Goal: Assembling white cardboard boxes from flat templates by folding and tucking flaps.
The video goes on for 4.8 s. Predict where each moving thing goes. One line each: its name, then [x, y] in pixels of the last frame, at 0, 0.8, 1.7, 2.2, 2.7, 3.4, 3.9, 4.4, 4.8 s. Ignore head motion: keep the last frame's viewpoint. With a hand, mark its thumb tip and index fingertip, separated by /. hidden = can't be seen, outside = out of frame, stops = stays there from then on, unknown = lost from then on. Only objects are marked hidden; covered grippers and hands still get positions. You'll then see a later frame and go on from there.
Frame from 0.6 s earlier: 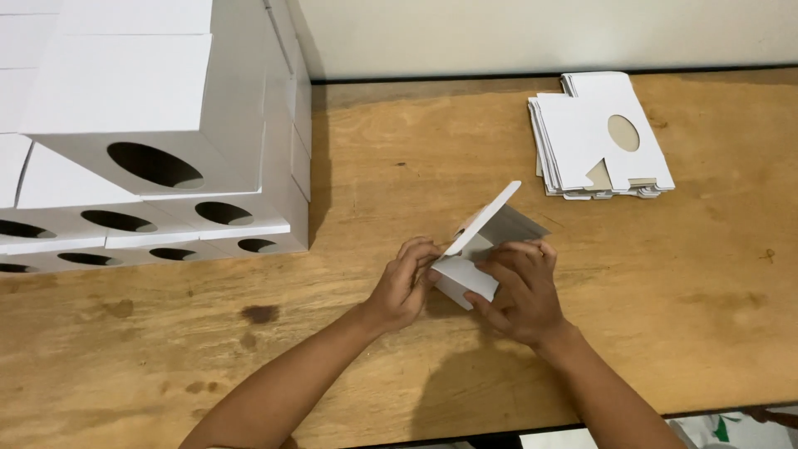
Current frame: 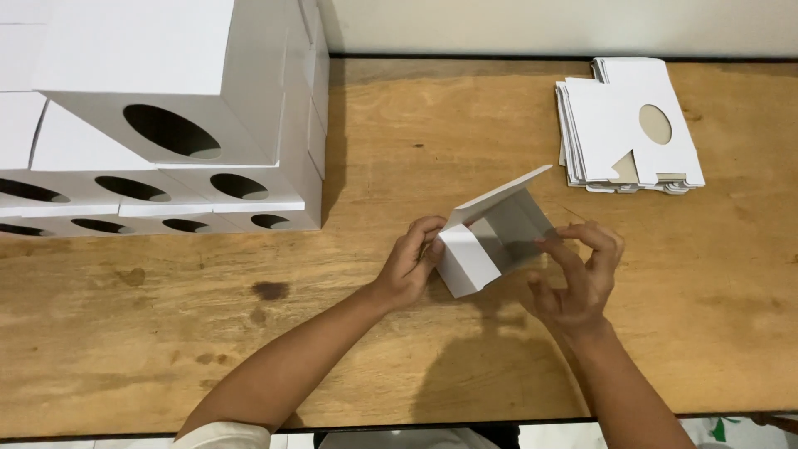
white cardboard box with oval window: [491, 237] [506, 254] [470, 256] [466, 255] [483, 242] [478, 232] stops
left hand: [441, 241]/[454, 228] [463, 268]/[470, 249] [431, 227]/[453, 225] [427, 221]/[439, 235] [413, 228]/[417, 207] [473, 288]/[462, 291] [472, 283]/[467, 271] [475, 289]/[466, 266] [416, 227]/[427, 209]
right hand: [524, 277]/[539, 243] [493, 279]/[494, 272] [535, 292]/[517, 262] [503, 293]/[483, 277] [496, 308]/[493, 260] [506, 265]/[490, 269] [505, 269]/[482, 266] [503, 268]/[498, 266] [504, 275]/[564, 258]

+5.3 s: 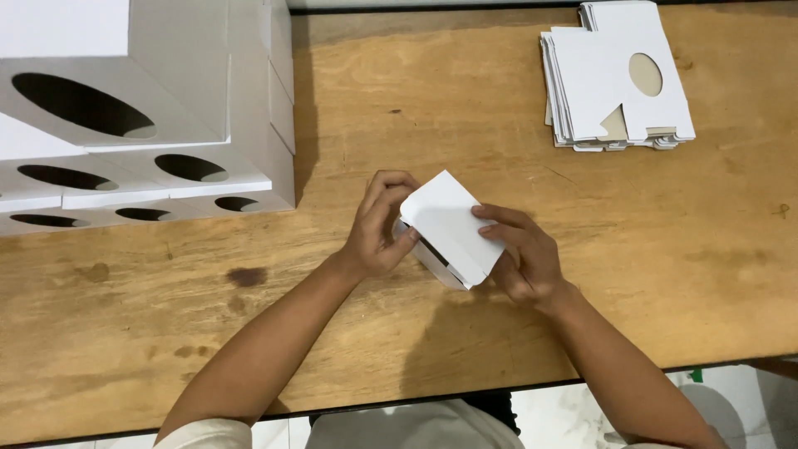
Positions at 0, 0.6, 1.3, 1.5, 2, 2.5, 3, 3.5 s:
white cardboard box with oval window: [451, 232] [454, 235] [473, 224] [476, 224] [478, 222] [482, 225] stops
left hand: [421, 227]/[422, 194] [426, 259]/[444, 206] [453, 267]/[452, 214] [451, 268]/[452, 208] [456, 264]/[455, 216] [460, 266]/[461, 219] [462, 269]/[464, 226] [445, 254]/[456, 229]
right hand: [499, 247]/[485, 234] [469, 301]/[474, 234] [481, 258]/[472, 236] [492, 256]/[484, 232] [470, 254]/[473, 248] [463, 256]/[476, 257] [465, 258]/[465, 263] [472, 269]/[459, 264]

